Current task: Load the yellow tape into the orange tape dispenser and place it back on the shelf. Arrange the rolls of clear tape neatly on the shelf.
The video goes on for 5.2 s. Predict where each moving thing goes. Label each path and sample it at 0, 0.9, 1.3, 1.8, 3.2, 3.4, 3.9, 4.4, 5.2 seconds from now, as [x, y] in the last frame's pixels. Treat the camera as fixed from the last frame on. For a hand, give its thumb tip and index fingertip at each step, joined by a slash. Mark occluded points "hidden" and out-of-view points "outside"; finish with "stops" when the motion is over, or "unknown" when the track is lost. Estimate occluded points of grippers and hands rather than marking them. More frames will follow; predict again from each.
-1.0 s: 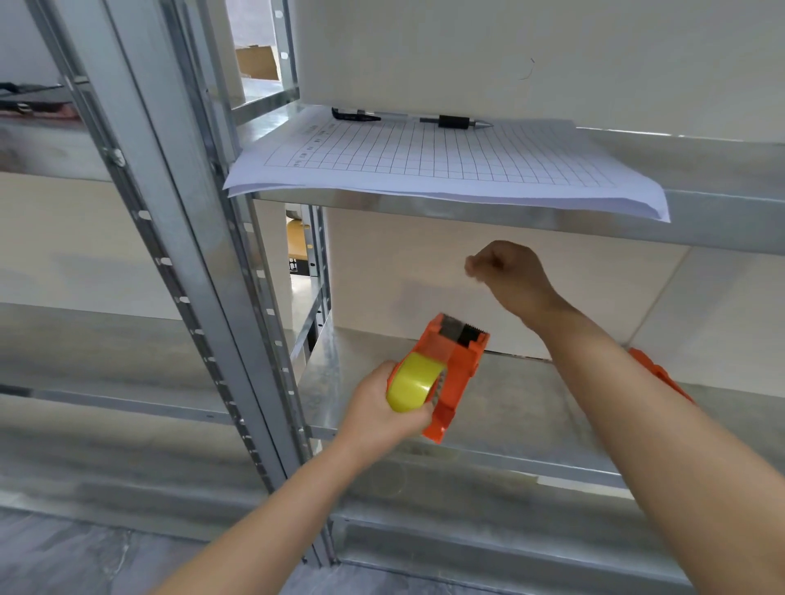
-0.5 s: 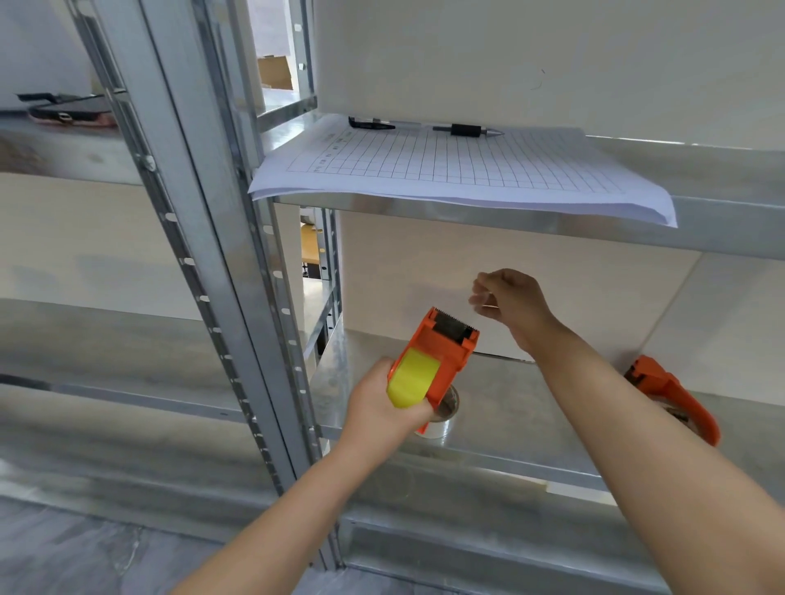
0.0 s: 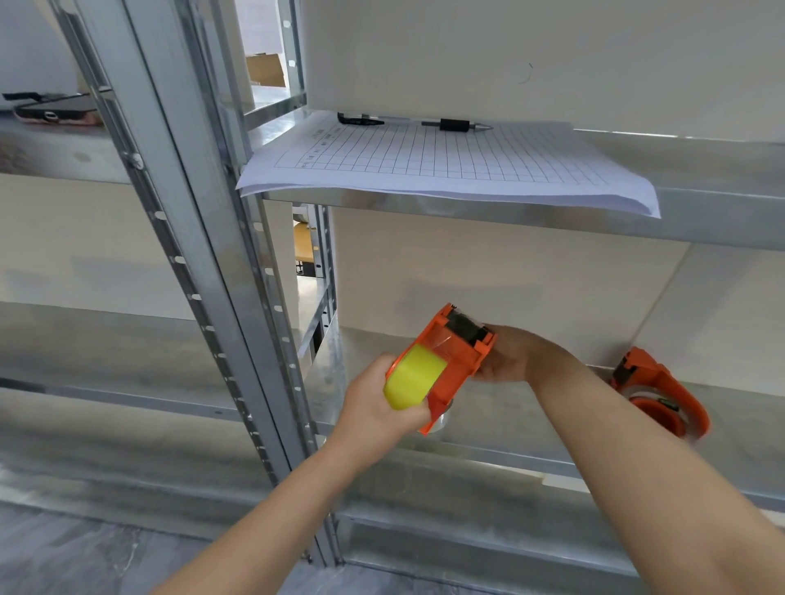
orange tape dispenser with yellow tape: [439, 364] [463, 336] [504, 359] [501, 389] [499, 396] [499, 396] [499, 396] [499, 396] hidden
clear tape roll with green-patterned core: [438, 421] [438, 421] [438, 421] [438, 421] [502, 348] [575, 358] outside outside outside
left hand: [443, 407]/[421, 379] [452, 349]/[448, 339] [496, 359]/[474, 362] [486, 390]/[466, 390] [489, 384]/[484, 339] [560, 392]/[555, 347] outside outside outside
right hand: [461, 335]/[459, 341] [489, 347]/[460, 346] [539, 356]/[519, 362] [533, 378]/[514, 393] [472, 378]/[526, 339] [541, 378]/[616, 355] outside outside outside

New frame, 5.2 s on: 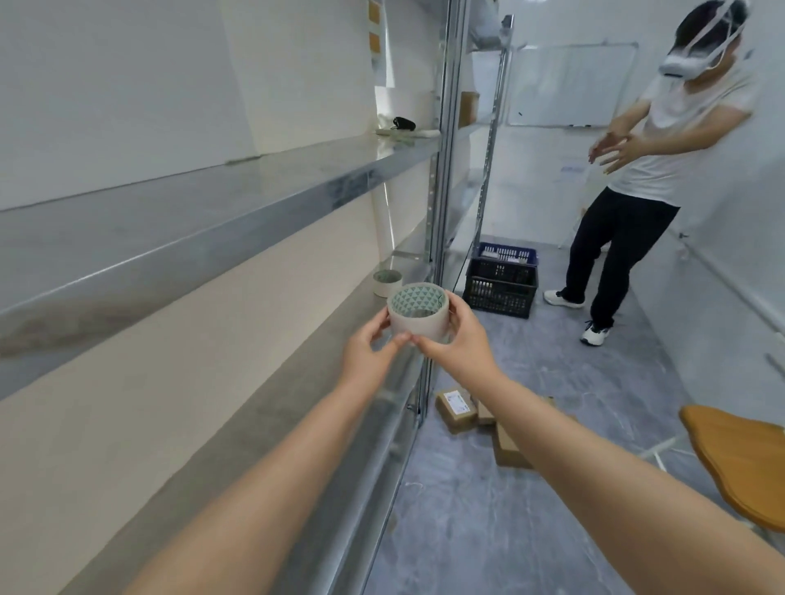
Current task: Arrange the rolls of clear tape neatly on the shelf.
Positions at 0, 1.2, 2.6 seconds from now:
clear tape roll with green-patterned core: [418, 312] [440, 240] [405, 260]
left hand: [409, 334]/[391, 304] [446, 248]/[421, 242] [405, 264]/[381, 257]
right hand: [407, 337]/[428, 294] [439, 252]/[440, 232] [411, 267]/[402, 248]

